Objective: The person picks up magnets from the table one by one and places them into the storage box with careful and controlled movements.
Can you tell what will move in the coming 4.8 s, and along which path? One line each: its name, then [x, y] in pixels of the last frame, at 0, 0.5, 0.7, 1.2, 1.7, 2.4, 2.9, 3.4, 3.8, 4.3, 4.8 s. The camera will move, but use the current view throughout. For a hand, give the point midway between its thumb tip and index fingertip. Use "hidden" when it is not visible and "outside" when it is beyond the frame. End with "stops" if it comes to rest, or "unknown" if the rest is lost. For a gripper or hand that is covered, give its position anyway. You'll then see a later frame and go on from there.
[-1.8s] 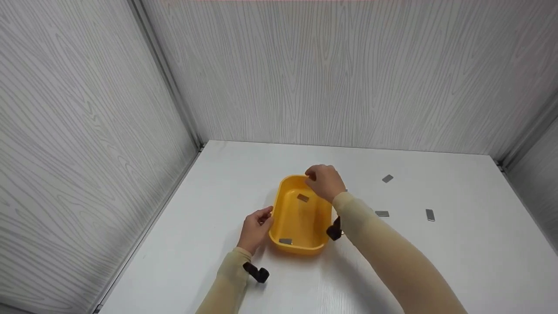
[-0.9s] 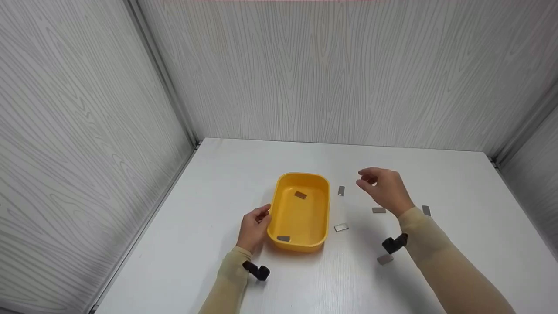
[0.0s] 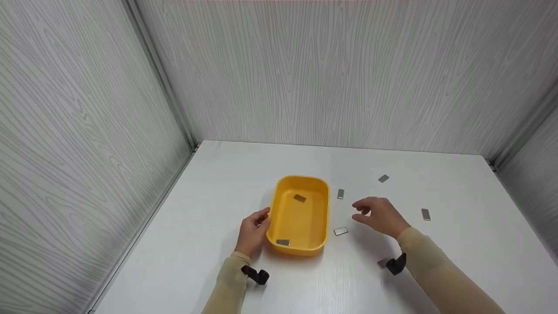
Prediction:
small silver rectangular magnet: [340, 231] [340, 231] [340, 231] [339, 231] [340, 232] [341, 231] [341, 229] [345, 228] [345, 229] [342, 231] [340, 208]
right hand: [348, 208] [341, 221] [338, 224] [336, 228] [336, 227] [337, 228] [337, 226] [338, 226] [338, 226] [338, 226] [335, 207]

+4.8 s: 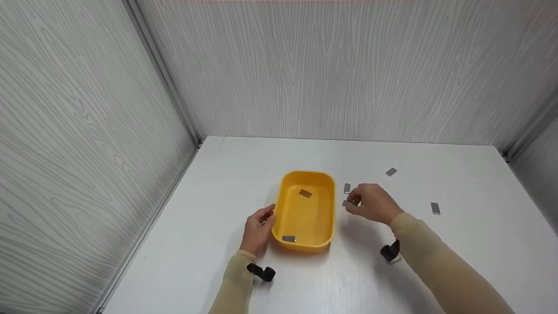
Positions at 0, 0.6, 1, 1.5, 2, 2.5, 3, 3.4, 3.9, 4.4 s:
small silver rectangular magnet: [347, 203] [308, 194] [293, 194] [290, 197] [289, 202] [289, 208] [293, 208] [296, 208] [293, 211] [291, 212]
right hand: [342, 202] [303, 192] [289, 192] [285, 195] [285, 199] [284, 204] [289, 202] [290, 204] [287, 207] [286, 206]

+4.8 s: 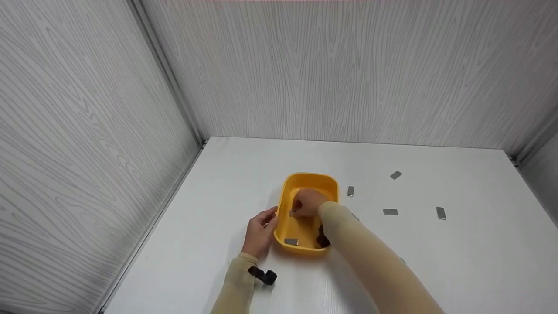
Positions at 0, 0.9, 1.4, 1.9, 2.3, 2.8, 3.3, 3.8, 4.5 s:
small silver rectangular magnet: [350, 191] [350, 191] [350, 191] [351, 189] [351, 190] [351, 191] [351, 199] [352, 209] [353, 229]

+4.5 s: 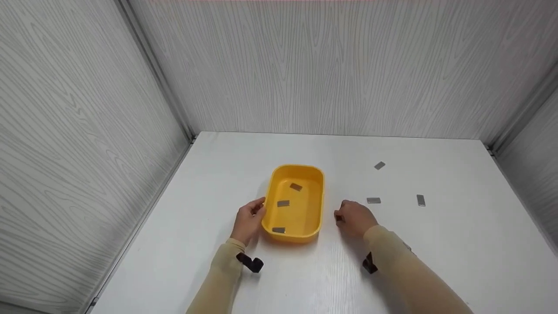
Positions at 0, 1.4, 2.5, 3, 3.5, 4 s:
small silver rectangular magnet: [337, 216] [336, 224] [333, 225] [338, 213] [334, 198] [322, 191]
right hand: [333, 216] [332, 224] [332, 220] [332, 210] [328, 194] [317, 187]

